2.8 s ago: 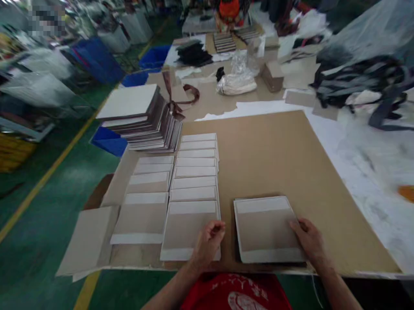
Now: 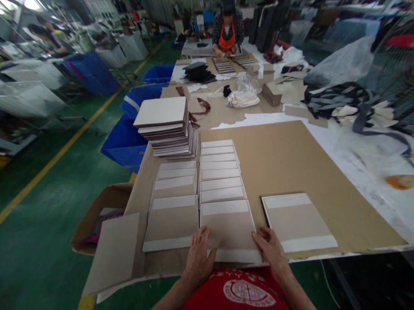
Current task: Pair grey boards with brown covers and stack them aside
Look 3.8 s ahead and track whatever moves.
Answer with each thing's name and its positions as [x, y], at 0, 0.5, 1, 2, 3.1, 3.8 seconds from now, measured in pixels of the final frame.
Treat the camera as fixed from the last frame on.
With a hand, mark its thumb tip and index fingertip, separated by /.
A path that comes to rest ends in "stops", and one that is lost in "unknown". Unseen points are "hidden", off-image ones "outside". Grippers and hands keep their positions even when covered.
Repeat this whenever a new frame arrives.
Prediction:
grey board with brown cover: [228, 231] [186, 239] [194, 218] [296, 221] [300, 220] [300, 220]
grey board with brown cover: [223, 195] [223, 195] [223, 195] [223, 195] [226, 213] [231, 214]
left hand: [211, 248]/[209, 232] [189, 231]/[180, 217] [191, 241]/[188, 222] [264, 224]/[254, 205] [216, 233]/[207, 218] [215, 231]/[203, 216]
right hand: [254, 233]/[257, 230] [192, 265]/[187, 258] [241, 209]/[246, 192] [313, 218]/[319, 217] [248, 209]/[250, 209] [251, 207]/[251, 202]

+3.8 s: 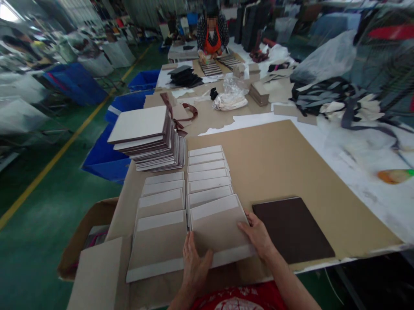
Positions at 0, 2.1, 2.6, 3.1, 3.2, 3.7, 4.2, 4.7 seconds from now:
grey board with brown cover: [221, 230] [285, 199] [285, 199] [285, 199] [285, 199] hidden hidden hidden
grey board with brown cover: [210, 195] [211, 219] [290, 232] [288, 229] [286, 230] [290, 230] stops
grey board with brown cover: [210, 183] [210, 183] [210, 183] [210, 183] [210, 183] [210, 183] [213, 199] [219, 195]
left hand: [204, 249]/[192, 233] [199, 229]/[198, 222] [259, 228]/[246, 214] [270, 234]/[258, 215] [269, 236]/[253, 214] [267, 239]/[252, 217] [206, 223]/[201, 207] [208, 220]/[198, 205]
right hand: [241, 222]/[241, 214] [247, 221]/[251, 201] [310, 219]/[309, 218] [302, 211]/[309, 213] [298, 211]/[305, 212] [294, 210]/[305, 205] [230, 204]/[233, 197] [234, 195]/[233, 197]

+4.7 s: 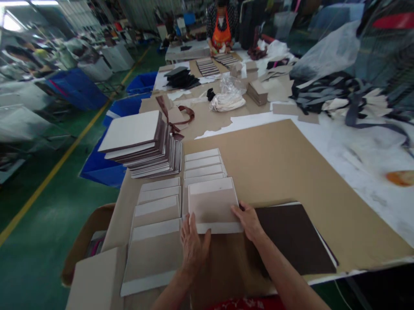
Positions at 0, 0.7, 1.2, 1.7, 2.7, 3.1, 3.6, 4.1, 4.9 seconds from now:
grey board with brown cover: [214, 206] [286, 242] [287, 237] [287, 237] hidden hidden hidden hidden hidden
grey board with brown cover: [204, 178] [204, 178] [204, 178] [201, 198] [289, 243] [290, 243] [292, 235] [292, 235] hidden
grey board with brown cover: [203, 171] [203, 171] [203, 171] [203, 171] [203, 171] [203, 171] [203, 171] [204, 185] [295, 243]
left hand: [205, 230]/[194, 215] [253, 256]/[249, 231] [203, 219]/[200, 205] [206, 217]/[200, 197] [257, 251]/[257, 239] [256, 251]/[257, 239] [208, 211]/[204, 198] [206, 209]/[201, 197] [256, 249]/[255, 229]
right hand: [232, 203]/[232, 204] [309, 236]/[312, 232] [225, 202]/[229, 198] [213, 201]/[215, 205] [310, 229]/[311, 220] [309, 227]/[312, 220] [241, 200]/[242, 194] [224, 183]/[226, 183] [319, 239]/[315, 232]

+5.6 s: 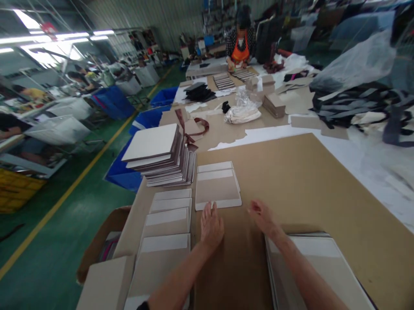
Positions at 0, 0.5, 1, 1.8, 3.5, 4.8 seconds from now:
grey board with brown cover: [217, 189] [215, 188] [196, 197] [316, 288] outside hidden
grey board with brown cover: [215, 166] [215, 166] [215, 166] [215, 166] [292, 264] [312, 281]
left hand: [222, 223]/[218, 207] [214, 209]/[208, 200] [193, 208]/[191, 205] [270, 269]/[265, 247] [261, 286]/[259, 258] [202, 284]/[199, 258]
right hand: [256, 212]/[257, 207] [231, 190]/[234, 192] [201, 242]/[200, 232] [341, 263]/[345, 253] [341, 270]/[337, 264] [246, 274]/[247, 258]

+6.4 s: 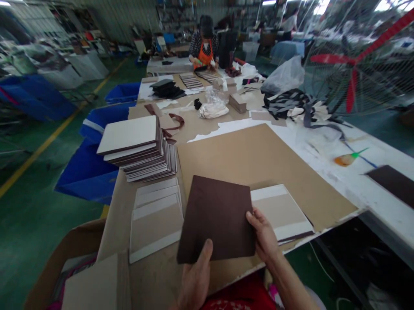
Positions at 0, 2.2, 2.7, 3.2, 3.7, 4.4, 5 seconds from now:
grey board with brown cover: [218, 220] [351, 256] [317, 246] [305, 240] [296, 232] [283, 214] [279, 212]
left hand: [207, 246]/[202, 232] [329, 305]/[338, 291] [296, 267]/[306, 243] [272, 277]/[300, 252] [256, 266]/[277, 244] [258, 206]/[256, 201] [251, 205]/[248, 204]

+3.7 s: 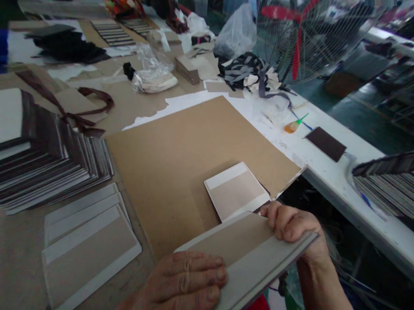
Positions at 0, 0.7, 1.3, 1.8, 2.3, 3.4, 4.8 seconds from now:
grey board with brown cover: [246, 257] [240, 202] [239, 197] [237, 196] [235, 195] [215, 205] [215, 205]
grey board with brown cover: [91, 257] [91, 257] [91, 257] [91, 257] [91, 257] [91, 257] [177, 243]
left hand: outside/[219, 297] [218, 198]/[215, 192] [212, 196]/[209, 195] [212, 194]/[209, 194] [212, 192]/[203, 184] [110, 285]/[101, 266] [136, 270]/[140, 255]
right hand: [298, 245]/[290, 242] [247, 174]/[248, 172] [243, 172]/[244, 169] [243, 170]/[246, 166] [245, 166]/[247, 161] [144, 242]/[144, 228] unknown

